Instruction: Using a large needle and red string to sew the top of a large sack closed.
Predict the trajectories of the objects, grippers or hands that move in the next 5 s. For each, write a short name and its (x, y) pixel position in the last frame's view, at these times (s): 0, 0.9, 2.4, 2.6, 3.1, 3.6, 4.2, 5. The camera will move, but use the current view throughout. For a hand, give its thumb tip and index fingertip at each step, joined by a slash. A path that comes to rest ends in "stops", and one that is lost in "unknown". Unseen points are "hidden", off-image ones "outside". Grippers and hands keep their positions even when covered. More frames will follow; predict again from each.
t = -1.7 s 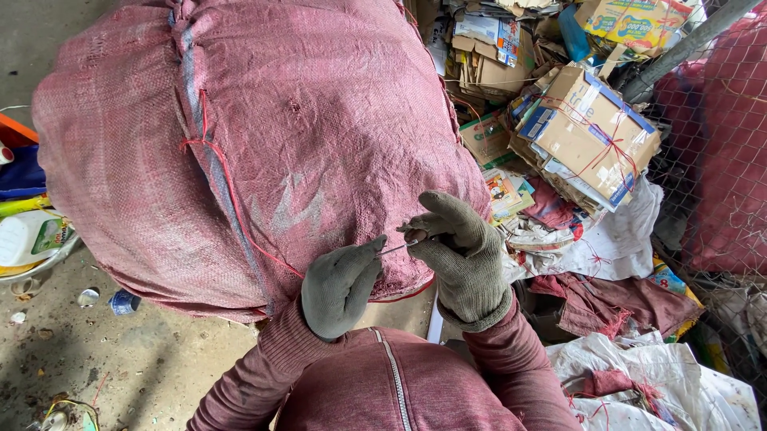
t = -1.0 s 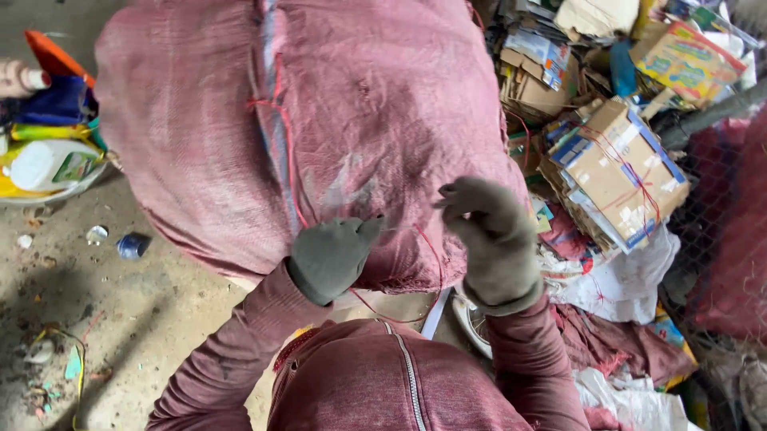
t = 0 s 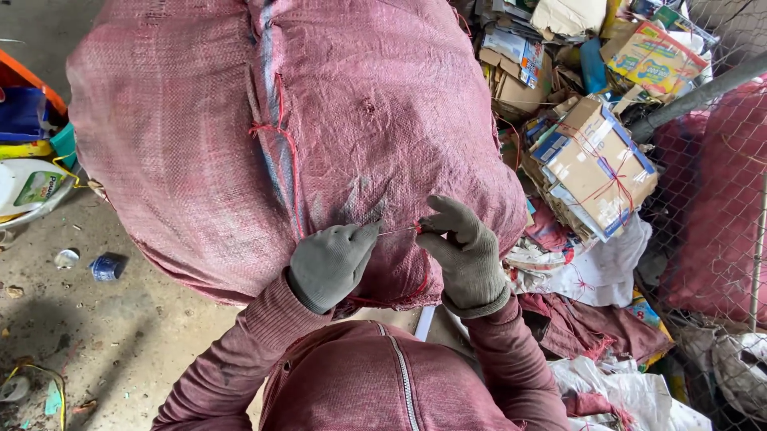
large metal sewing needle: (393, 232) (376, 206) (266, 172) (273, 171) (295, 207) (319, 247) (323, 245) (328, 243)
red plastic string: (417, 229) (396, 229) (389, 184) (387, 182) (391, 192) (397, 196) (400, 176) (230, 116)
left hand: (372, 242)/(376, 223) (358, 235)/(360, 214) (309, 231)/(274, 215) (306, 235)/(273, 219) (306, 248)/(269, 231) (302, 247)/(274, 233) (300, 250)/(274, 236) (300, 224)/(283, 226)
right hand: (422, 243)/(431, 202) (571, 236)/(592, 227) (267, 162)/(272, 160) (260, 166)/(274, 156) (259, 221)/(276, 188) (281, 230)/(278, 221) (272, 214)/(282, 191) (250, 214)/(274, 202)

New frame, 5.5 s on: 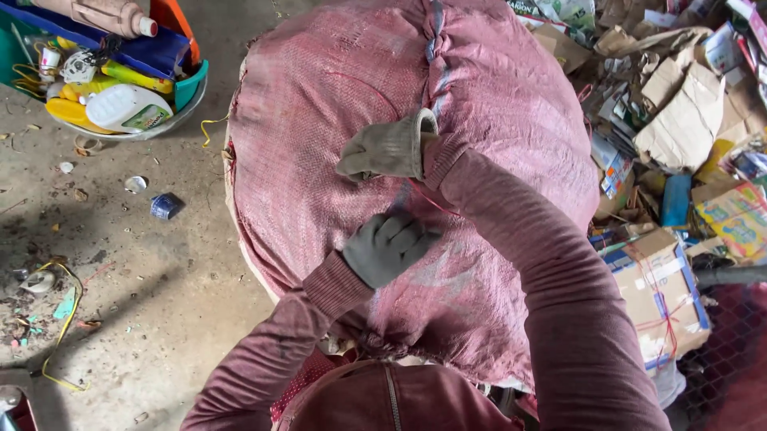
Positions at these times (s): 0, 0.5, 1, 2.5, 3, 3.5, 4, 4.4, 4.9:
large metal sewing needle: hidden hidden hidden (648, 59) (519, 146) (395, 230) (408, 249) (419, 264) (431, 282)
red plastic string: (429, 198) (352, 150) (387, 112) (601, 149) (461, 217) (461, 220) (473, 224) (478, 225) (484, 241)
left hand: (417, 242)/(435, 232) (425, 235)/(423, 229) (412, 288)/(403, 277) (429, 245)/(398, 210) (412, 253)/(387, 231) (407, 259)/(385, 233) (414, 260)/(394, 242) (413, 260)/(391, 243) (433, 272)/(403, 233)
right hand: (342, 174)/(365, 182) (411, 114)/(408, 83) (402, 254)/(395, 229) (697, 415)/(671, 414) (467, 120)/(430, 140) (405, 225)/(418, 211) (402, 225)/(415, 218) (409, 224)/(414, 223) (399, 249)/(418, 232)

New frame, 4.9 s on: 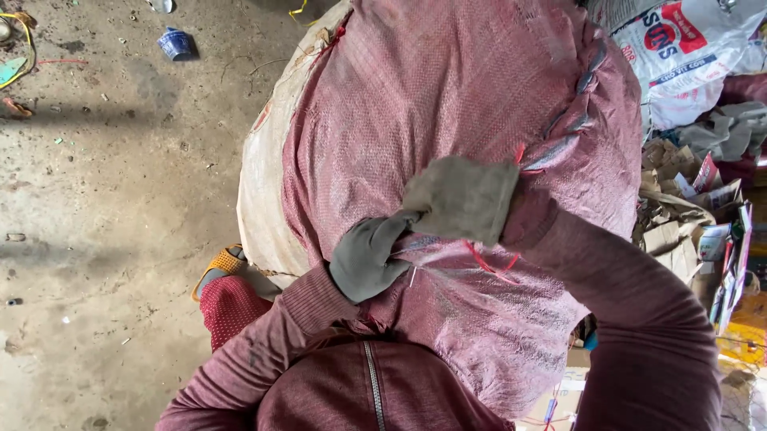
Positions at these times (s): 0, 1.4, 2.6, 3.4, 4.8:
large metal sewing needle: (413, 273) (428, 281) (471, 170) hidden (427, 289)
red plastic string: (485, 262) (415, 272) (492, 41) (571, 114) (474, 151)
left hand: (412, 266)/(407, 214) (369, 269)/(376, 240) (441, 215)/(429, 186) (440, 230)/(431, 181) (405, 332)/(393, 346)
right hand: (402, 225)/(425, 221) (448, 335)/(434, 343) (485, 158)/(484, 157) (447, 196)/(450, 184) (477, 191)/(490, 189)

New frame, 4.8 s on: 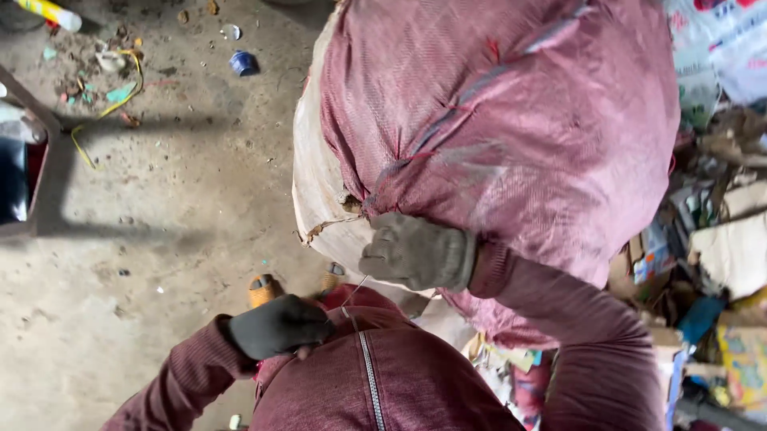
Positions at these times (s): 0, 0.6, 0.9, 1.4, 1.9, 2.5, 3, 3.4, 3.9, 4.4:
large metal sewing needle: (356, 291) (459, 240) (520, 210) hidden hidden hidden hidden hidden hidden (385, 300)
red plastic string: (405, 158) (461, 239) (497, 212) (471, 195) (506, 202) (555, 221) (552, 191) (540, 209) (531, 222) (443, 212)
left hand: (324, 331)/(315, 344) (419, 282)/(422, 281) (411, 259)/(407, 265) (419, 253)/(421, 260) (424, 236)/(413, 245) (425, 223)/(411, 238) (420, 219)/(414, 238) (424, 221)/(417, 240) (424, 226)/(419, 240) (375, 311)/(369, 314)
right hand: (411, 197)/(420, 196) (552, 333)/(539, 323) (535, 243)/(533, 232) (497, 286)/(492, 258) (489, 263)/(496, 252) (479, 245)/(484, 246) (466, 232)/(465, 224) (456, 245)/(467, 242) (441, 261)/(450, 252) (493, 299)/(446, 288)

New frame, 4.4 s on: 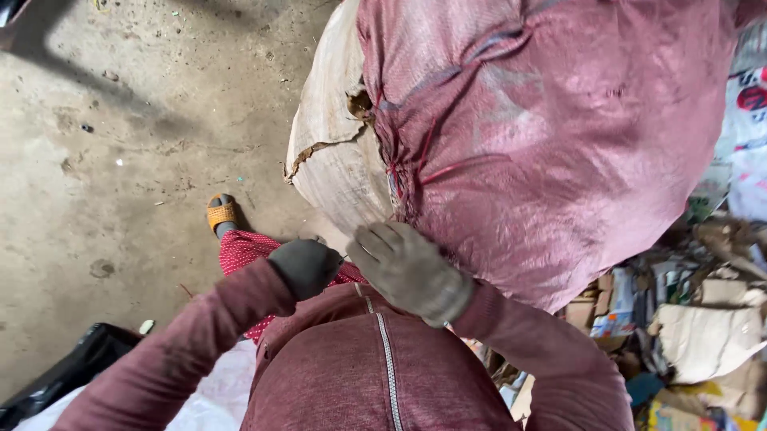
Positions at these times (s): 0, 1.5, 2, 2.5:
large metal sewing needle: (345, 254) (462, 250) (476, 257) hidden
red plastic string: (422, 162) (441, 206) (450, 234) (474, 211)
left hand: (332, 262)/(326, 264) (419, 263)/(432, 246) (432, 256)/(438, 237) (438, 322)/(450, 291)
right hand: (448, 247)/(400, 224) (505, 250)/(496, 236) (498, 241)/(490, 233) (449, 274)/(437, 258)

